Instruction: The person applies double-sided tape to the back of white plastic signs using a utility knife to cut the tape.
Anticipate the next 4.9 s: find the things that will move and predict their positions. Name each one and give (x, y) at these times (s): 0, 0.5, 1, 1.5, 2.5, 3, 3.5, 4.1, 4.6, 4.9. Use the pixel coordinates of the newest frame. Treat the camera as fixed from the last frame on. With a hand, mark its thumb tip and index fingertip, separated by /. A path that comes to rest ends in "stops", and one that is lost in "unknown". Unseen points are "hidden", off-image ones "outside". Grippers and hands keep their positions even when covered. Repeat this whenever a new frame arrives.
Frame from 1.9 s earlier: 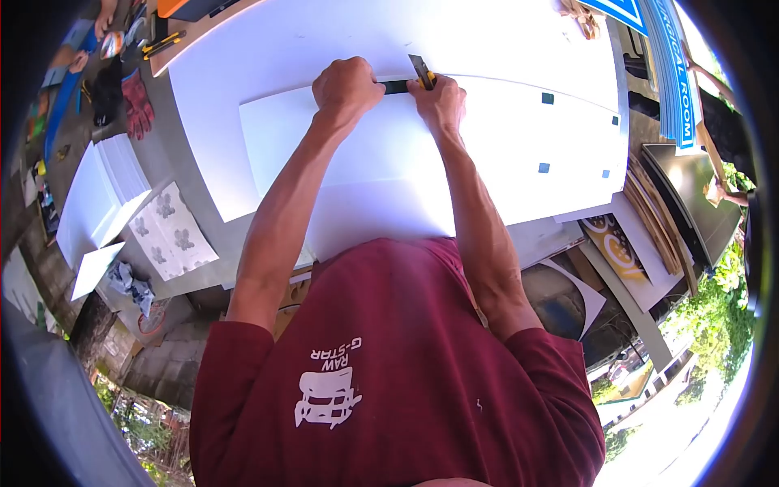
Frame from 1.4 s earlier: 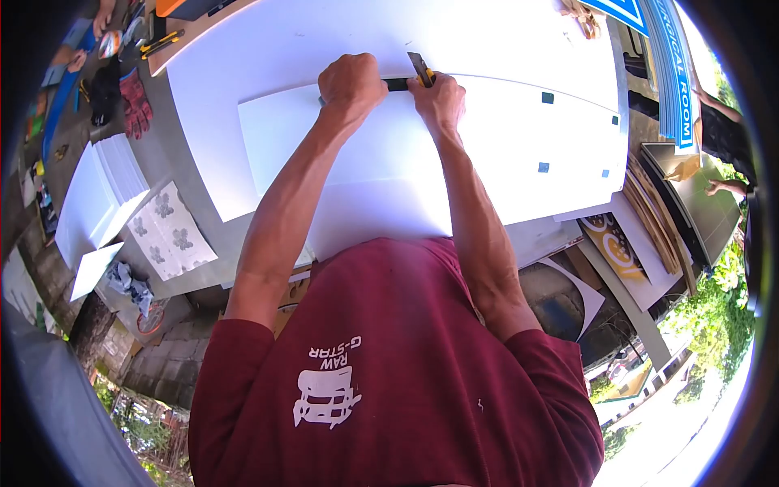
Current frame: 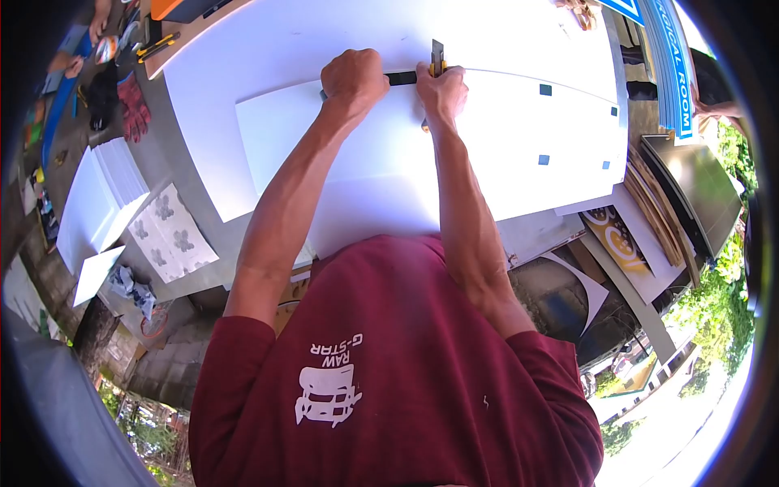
roll of dark green double-sided tape: (329, 93) (329, 90) (323, 82) (362, 181) (355, 165) (336, 171) stops
yellow and black utility knife: (436, 73) (411, 94) (435, 126) (435, 182) (445, 152) (437, 154) (434, 150) (431, 164) (417, 178) (413, 179)
left hand: (379, 79)/(370, 78) (381, 80)/(371, 76) (357, 74)/(349, 72) (390, 184)/(385, 176) (388, 162)/(379, 160) (378, 165)/(374, 163) (377, 166)/(375, 164) (385, 165)/(376, 164) stops
right hand: (412, 70)/(441, 79) (407, 100)/(420, 106) (425, 122)/(429, 128) (407, 177)/(407, 179) (421, 160)/(435, 152) (416, 163)/(436, 151) (416, 160)/(437, 150) (410, 174)/(441, 164) (414, 185)/(425, 184) (409, 185)/(420, 185)

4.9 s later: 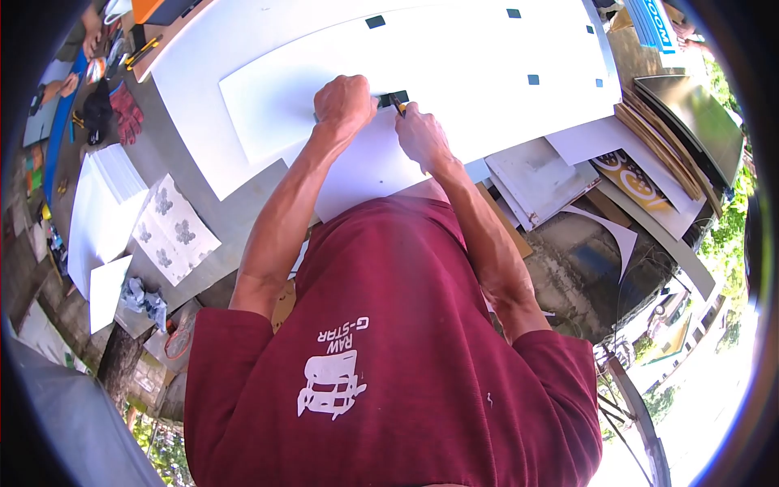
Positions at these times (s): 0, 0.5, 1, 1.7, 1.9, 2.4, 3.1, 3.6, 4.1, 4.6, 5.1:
roll of dark green double-sided tape: (324, 116) (302, 123) (279, 178) (219, 165) (200, 145) (188, 115) stops
yellow and black utility knife: (403, 112) (416, 97) (368, 111) (277, 107) (269, 95) (250, 67) (248, 67) (247, 67) (241, 68) (243, 101) (239, 104)
left hand: (371, 100)/(361, 102) (314, 115)/(308, 114) (291, 170)/(289, 162) (220, 148)/(227, 141) (207, 125)/(207, 120) (202, 98)/(200, 97) stops
right hand: (399, 117)/(411, 119) (391, 100)/(414, 112) (334, 113)/(345, 117) (253, 114)/(258, 115) (244, 98)/(253, 99) (235, 81)/(249, 79) (236, 82)/(250, 78) (237, 82)/(249, 78) (229, 84)/(256, 62) (227, 97)/(245, 99) (226, 98)/(238, 104)

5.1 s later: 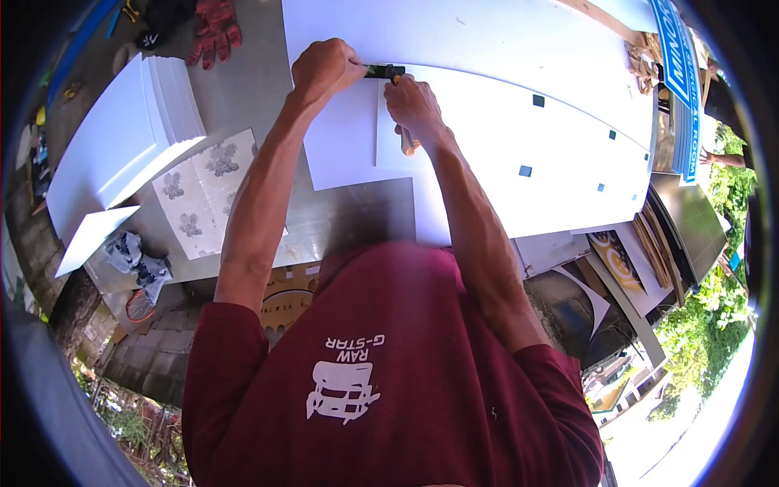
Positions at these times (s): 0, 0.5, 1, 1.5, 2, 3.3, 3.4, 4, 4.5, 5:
roll of dark green double-sided tape: (331, 75) (314, 97) (354, 187) (351, 160) (344, 159) (345, 158) (344, 161) (346, 160) (322, 133) (307, 126)
yellow and black utility knife: (400, 103) (434, 127) (431, 185) (422, 157) (413, 146) (414, 147) (415, 159) (396, 185) (418, 169) hidden
left hand: (360, 71)/(353, 65) (341, 81)/(337, 75) (378, 180)/(370, 173) (371, 159)/(371, 154) (371, 159)/(366, 154) (371, 161)/(366, 154) (370, 162)/(364, 156) (369, 161)/(362, 154) (350, 134)/(341, 121) (354, 140)/(331, 100)
right hand: (392, 89)/(395, 101) (417, 104)/(423, 121) (406, 181)/(405, 180) (402, 160)/(413, 164) (399, 161)/(412, 159) (391, 161)/(423, 153) (400, 164)/(419, 162) (389, 185)/(400, 189) (396, 176)/(412, 184) (388, 201)/(405, 179)

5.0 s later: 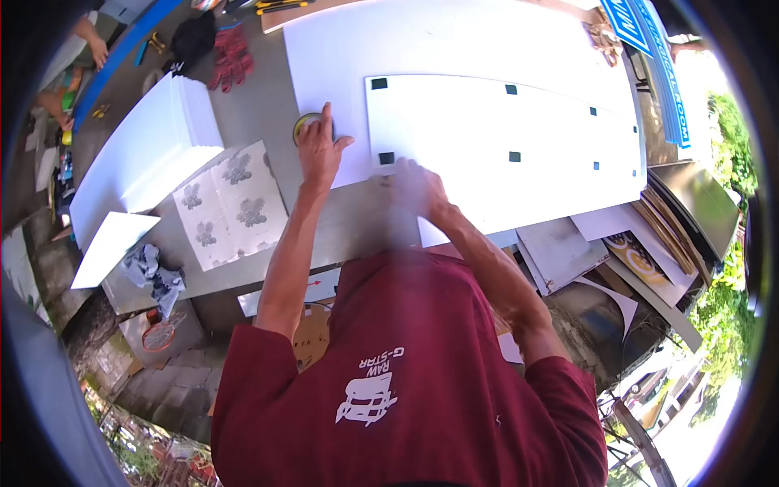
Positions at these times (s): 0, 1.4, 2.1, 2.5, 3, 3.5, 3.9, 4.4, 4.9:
roll of dark green double-sided tape: (309, 129) (326, 131) stops
PWD / All Gender Toilet sign, blue with white back: (557, 129) (553, 133) (590, 126) (583, 119) (629, 142) (682, 166) (709, 118) (695, 99) (691, 71)
left hand: (351, 141)/(328, 105) (375, 126)/(357, 131) (354, 75)/(352, 70) (315, 88)/(315, 82) (589, 143)/(579, 131) (676, 202)/(666, 176) (709, 164)/(705, 154) (691, 98)/(687, 98) (688, 67)/(686, 64)
right hand: (388, 195)/(401, 174) (633, 163)/(630, 167) (678, 173)/(669, 167) (655, 151)/(659, 149) (671, 164)/(675, 164) (715, 220)/(715, 219) (715, 204)/(713, 200) (707, 152)/(702, 154) (702, 116)/(697, 116)

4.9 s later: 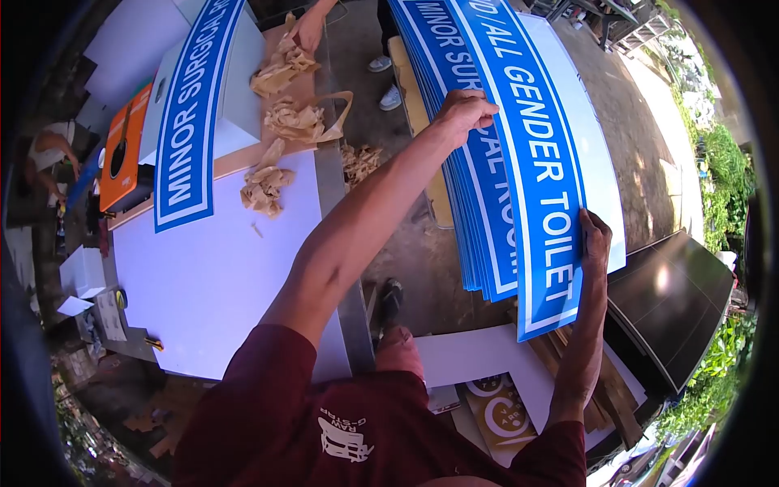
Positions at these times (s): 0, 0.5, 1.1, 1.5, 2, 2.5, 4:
PWD / All Gender Toilet sign, blue with white back: (531, 110) (494, 118) (485, 110) (473, 132) stops
Minor Surgical Room sign, blue with white back: (196, 83) (196, 83) (196, 83) (196, 83) (192, 88) (191, 117) (209, 307)
left hand: (498, 106)/(500, 102) (465, 104)/(464, 101) (457, 109)/(448, 105) (251, 226)/(267, 220) (162, 221)/(166, 213) (133, 289)/(137, 274) (166, 339)/(169, 325)
right hand: (584, 209)/(577, 209) (557, 187)/(551, 191) (540, 185)/(549, 182) (517, 170)/(517, 167) (233, 160)/(238, 170) (179, 128)/(177, 132) (230, 357)/(210, 344)

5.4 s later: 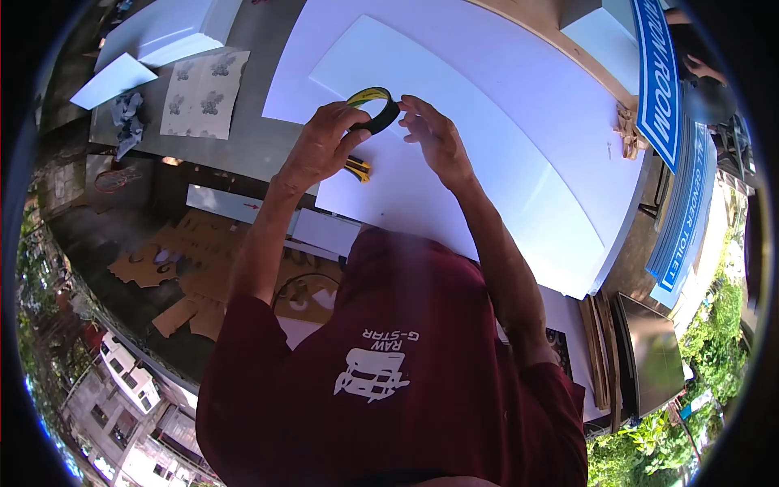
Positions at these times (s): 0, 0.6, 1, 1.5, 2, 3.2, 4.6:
roll of dark green double-sided tape: (371, 111) (324, 123) (345, 123) (502, 190) (555, 230) (571, 208) (576, 211)
yellow and black utility knife: (354, 167) (341, 158) (447, 165) (567, 237) (597, 277) (600, 253) (592, 259)
left hand: (366, 132)/(362, 118) (329, 128)/(336, 108) (345, 139)/(354, 114) (527, 226)/(553, 221) (590, 257)/(583, 246) (595, 238)/(592, 232) (596, 239)/(593, 231)
right hand: (408, 119)/(404, 103) (351, 173)/(355, 157) (428, 173)/(431, 166) (555, 229)/(547, 223) (596, 272)/(588, 272) (597, 250)/(594, 255) (592, 262)/(592, 269)

